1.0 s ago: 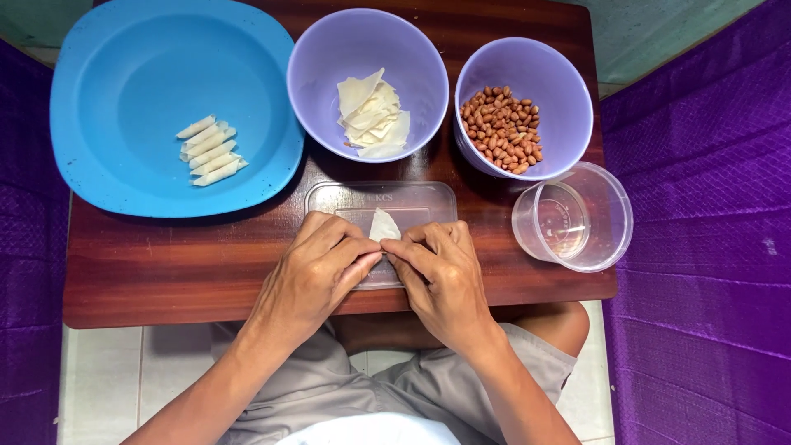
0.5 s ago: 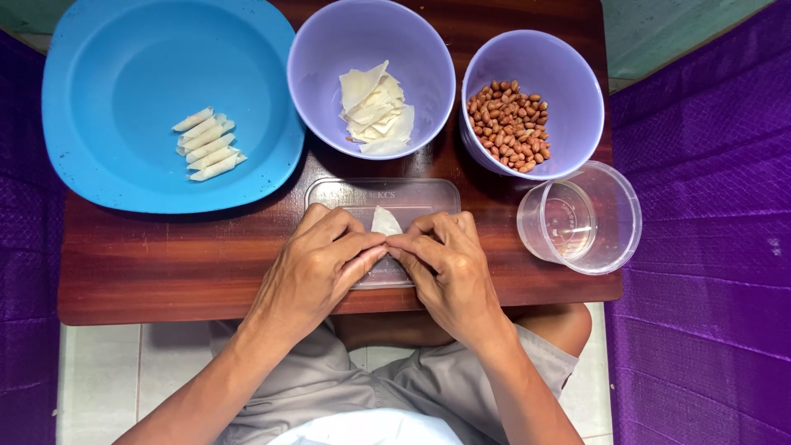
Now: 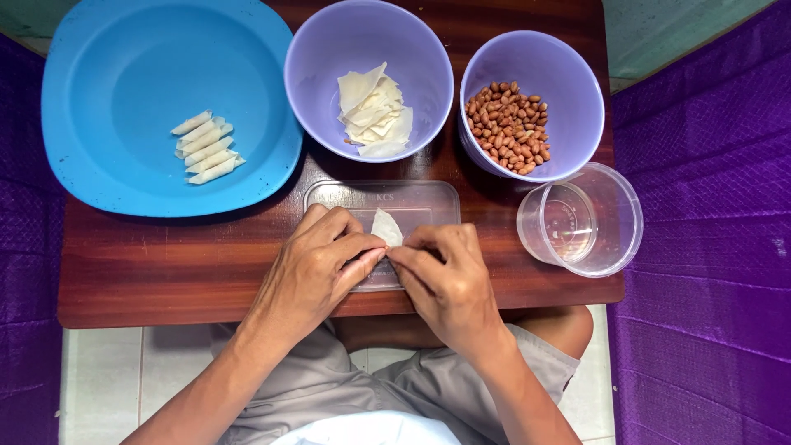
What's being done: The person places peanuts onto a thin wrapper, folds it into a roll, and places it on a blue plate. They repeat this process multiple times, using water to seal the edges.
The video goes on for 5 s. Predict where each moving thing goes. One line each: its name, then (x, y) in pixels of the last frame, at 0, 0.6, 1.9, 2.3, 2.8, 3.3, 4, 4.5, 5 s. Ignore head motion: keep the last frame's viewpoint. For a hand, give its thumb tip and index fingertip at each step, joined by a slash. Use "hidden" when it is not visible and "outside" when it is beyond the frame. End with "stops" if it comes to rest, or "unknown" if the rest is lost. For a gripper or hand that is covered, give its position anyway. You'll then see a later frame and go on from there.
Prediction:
thin white pastry wrapper: (387, 232) (382, 231) (374, 226) (374, 224) (372, 224) (375, 222) (435, 248) (436, 251) (446, 258)
left hand: (378, 253)/(380, 251) (376, 254)/(379, 243) (372, 246)/(371, 242) (371, 242)/(372, 236) (369, 239)/(372, 235) (353, 219)/(363, 203) (432, 259)/(444, 235) (441, 262)/(440, 250) (456, 271)/(451, 260)
right hand: (397, 259)/(388, 255) (391, 246)/(387, 241) (386, 242)/(380, 237) (383, 234)/(381, 234) (379, 233)/(377, 231) (383, 223)/(382, 223) (437, 247)/(419, 265) (443, 263)/(442, 247) (473, 261)/(451, 258)

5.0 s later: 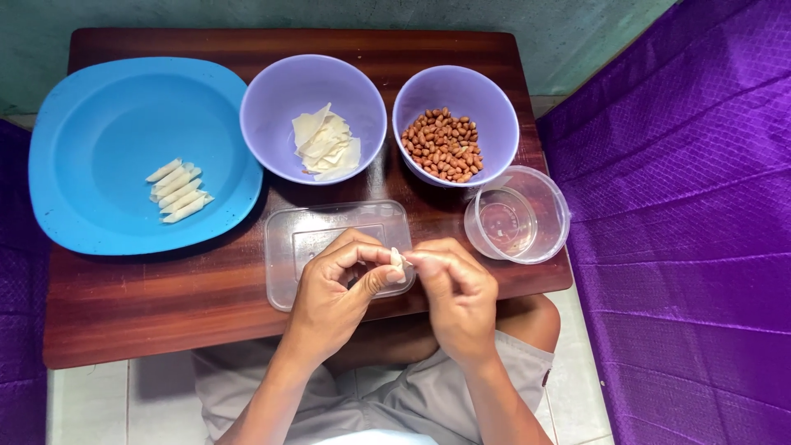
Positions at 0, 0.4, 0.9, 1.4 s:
thin white pastry wrapper: (397, 261) (409, 261) (458, 241) (448, 242)
left hand: (406, 270)/(402, 263) (413, 269)/(413, 263) (461, 245)/(458, 240) (454, 246)/(448, 241)
right hand: (419, 259)/(401, 260) (438, 262)/(426, 253) (528, 204)/(509, 233) (555, 283)/(480, 247)

